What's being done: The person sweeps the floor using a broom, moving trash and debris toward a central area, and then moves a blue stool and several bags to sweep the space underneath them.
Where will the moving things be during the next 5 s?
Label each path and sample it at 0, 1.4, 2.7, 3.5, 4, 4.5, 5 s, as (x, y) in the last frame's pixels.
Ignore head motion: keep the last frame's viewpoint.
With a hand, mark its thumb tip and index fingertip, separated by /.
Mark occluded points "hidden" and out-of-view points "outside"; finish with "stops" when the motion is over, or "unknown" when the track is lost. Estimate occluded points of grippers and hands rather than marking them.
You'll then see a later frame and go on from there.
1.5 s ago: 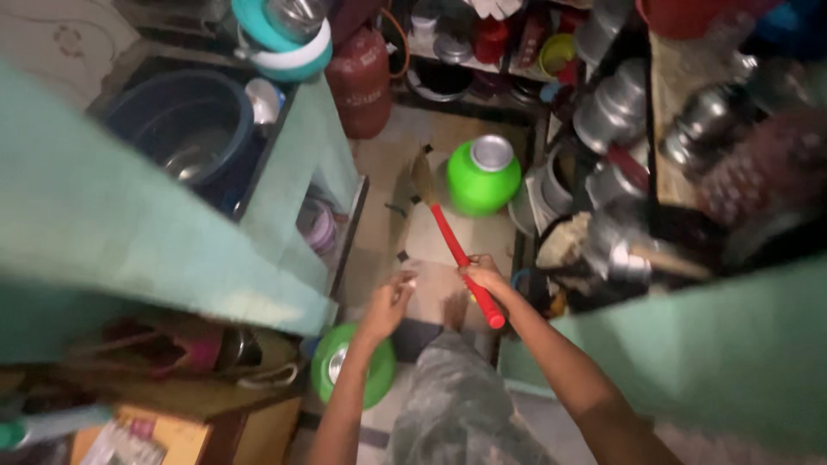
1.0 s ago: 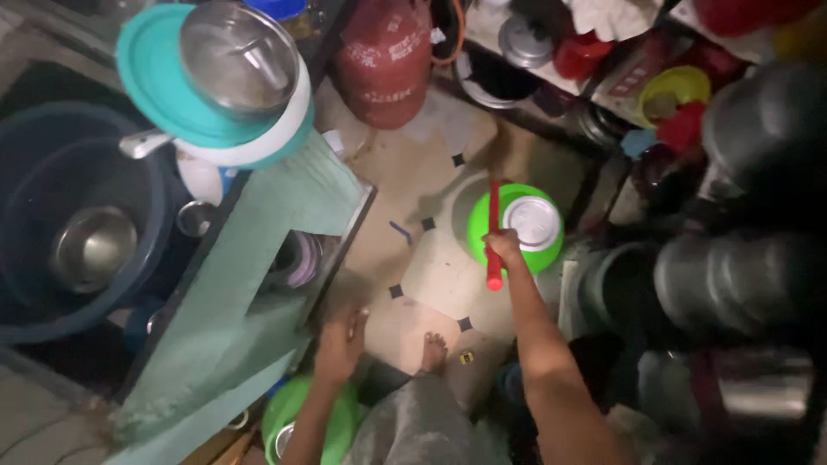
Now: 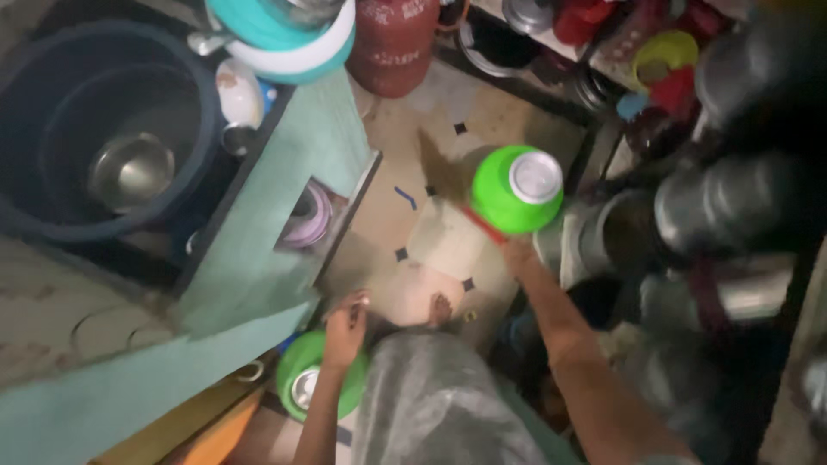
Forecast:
grass broom with red handle: (470, 216) (431, 401) (446, 303) (406, 374) outside outside outside
left hand: (366, 301)/(365, 294) (313, 448)/(325, 432) (332, 373)/(342, 365) (271, 426)/(292, 410) (259, 452)/(278, 436) outside outside
right hand: (505, 245)/(507, 244) (476, 461)/(473, 450) (405, 328)/(399, 330) (364, 380)/(361, 379) outside outside outside

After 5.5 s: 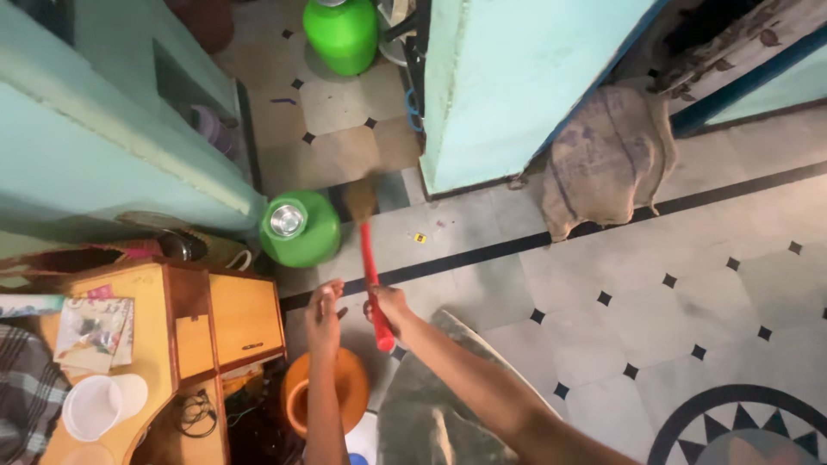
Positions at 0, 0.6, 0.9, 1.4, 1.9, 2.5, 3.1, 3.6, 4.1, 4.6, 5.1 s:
grass broom with red handle: (368, 252) (494, 280) (439, 299) (447, 302) (566, 294) (532, 296) (529, 280) (609, 285) (600, 291) (659, 310) (609, 347)
left hand: (325, 292)/(334, 286) (399, 324)/(404, 318) (462, 321)/(467, 315) (438, 374)/(438, 365) (482, 324)/(481, 318) (528, 263)/(530, 261) (529, 211)/(534, 212) (534, 185)/(536, 185) (628, 218)/(628, 223) (699, 239)/(702, 249) (654, 289)/(652, 298)
right hand: (374, 285)/(372, 292) (504, 313)/(502, 324) (461, 354)/(453, 355) (476, 332)/(473, 335) (561, 326)/(559, 334) (551, 343)/(546, 352) (520, 338)/(518, 334) (591, 322)/(594, 321) (584, 342)/(591, 340) (597, 329)/(613, 335) (549, 313)/(559, 329)

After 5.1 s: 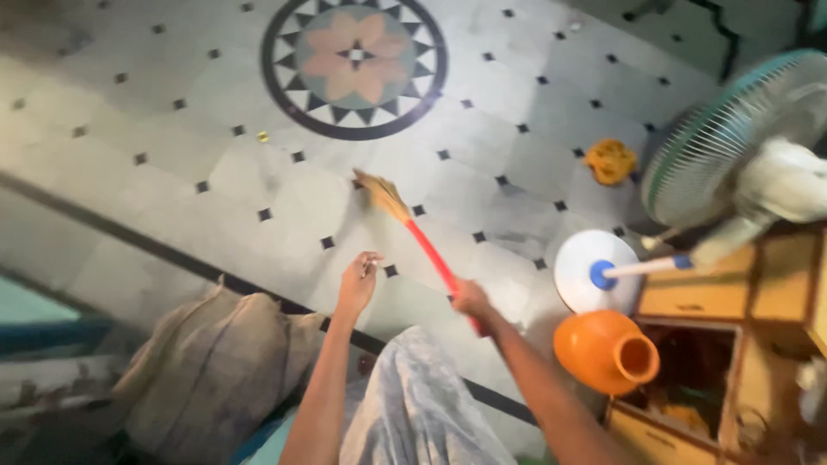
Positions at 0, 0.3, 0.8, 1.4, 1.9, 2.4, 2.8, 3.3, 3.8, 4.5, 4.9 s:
grass broom with red handle: (425, 243) (455, 305) (551, 330) outside (547, 450) outside (519, 428) (465, 395) (488, 346) (423, 234) (506, 308)
left hand: (374, 265)/(380, 259) (439, 283)/(444, 279) (506, 322)/(509, 320) (451, 316)/(454, 318) (448, 321)/(451, 323) (481, 346)/(484, 347) (486, 346)/(490, 348) (435, 299)/(438, 302) (411, 274)/(416, 278) (370, 234)/(376, 236) (356, 212)/(364, 215)
right hand: (450, 301)/(449, 282) (506, 386)/(503, 361) (536, 427)/(537, 415) outside outside outside outside (417, 409)/(421, 412) (440, 408)/(451, 406) (409, 299)/(416, 295) (462, 339)/(469, 341)

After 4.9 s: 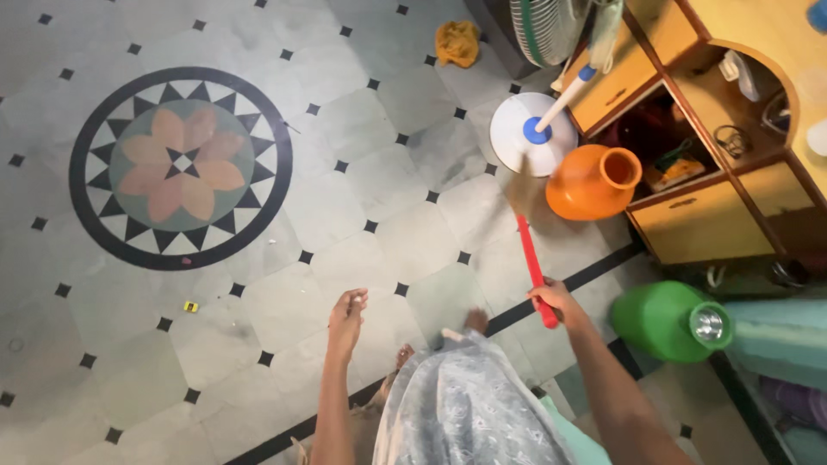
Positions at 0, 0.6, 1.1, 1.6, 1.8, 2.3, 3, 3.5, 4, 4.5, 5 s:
grass broom with red handle: (527, 240) (378, 201) (480, 156) (378, 145) (475, 90) (381, 117) (445, 19) (373, 66) (349, 2) (410, 3) outside
crumpled yellow cloth: (456, 43) (456, 43) (456, 43) (456, 43) (456, 43) (456, 43) (456, 43) (357, 47) (135, 154) stops
left hand: (357, 299)/(364, 293) (366, 258)/(370, 255) (393, 191)/(397, 192) (384, 173)/(389, 176) (371, 151)/(378, 153) (293, 146)/(302, 152) (290, 75)/(297, 79) (256, 103)/(263, 109) (306, 13)/(312, 20) (301, 4)/(307, 15) outside
right hand: (523, 295)/(527, 289) (439, 247)/(429, 233) (491, 211)/(492, 204) (445, 187)/(435, 177) (498, 157)/(497, 147) (399, 164)/(402, 160) (458, 81)/(464, 73) (379, 110)/(383, 109) (406, 60)/(404, 55) (417, 43)/(422, 43) outside

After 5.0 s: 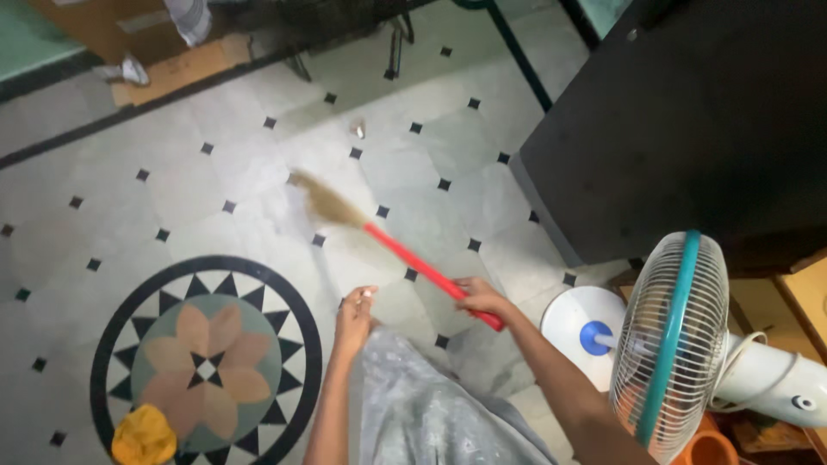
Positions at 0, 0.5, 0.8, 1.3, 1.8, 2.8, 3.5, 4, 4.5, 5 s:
grass broom with red handle: (392, 244) (461, 197) (344, 215) (413, 123) (452, 143) (492, 63) (554, 14) outside outside outside
left hand: (367, 292)/(373, 287) (319, 229)/(327, 230) (297, 200)/(305, 204) (324, 156)/(315, 143) (369, 129)/(365, 124) (413, 31)/(414, 36) outside outside outside outside
right hand: (457, 306)/(450, 281) (457, 248)/(464, 242) (377, 271)/(374, 252) (452, 208)/(456, 192) (460, 187)/(467, 182) (485, 105)/(489, 104) (529, 44)/(529, 46) (562, 2)/(568, 4) outside outside

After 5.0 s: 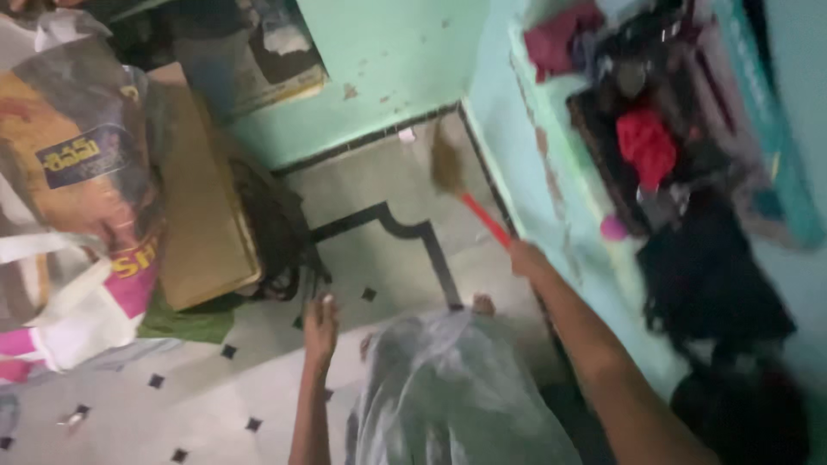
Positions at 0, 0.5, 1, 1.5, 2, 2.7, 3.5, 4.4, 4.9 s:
grass broom with red handle: (476, 209) (454, 175) (435, 189) (382, 149) (404, 145) (431, 281) (379, 405) (291, 345) (266, 363)
long flat blue packet: (308, 287) (308, 287) (308, 287) (308, 287) (308, 287) (308, 287) (308, 287) (142, 438) outside
small white box: (406, 136) (328, 167) (369, 272) (369, 272) (369, 272) outside hidden outside outside
left hand: (333, 301)/(329, 295) (416, 286)/(418, 281) (386, 358)/(388, 350) (395, 343)/(395, 336) (412, 326)/(411, 321) (437, 399)/(435, 390) outside/(459, 458) (411, 444)/(411, 431) (416, 444)/(416, 430)
right hand: (513, 260)/(514, 254) (573, 192)/(537, 175) (520, 161)/(506, 162) (461, 140)/(453, 138) (502, 66)/(465, 78) (512, 256)/(497, 252) (440, 382)/(438, 376) (375, 316)/(365, 309) (328, 336)/(321, 334)

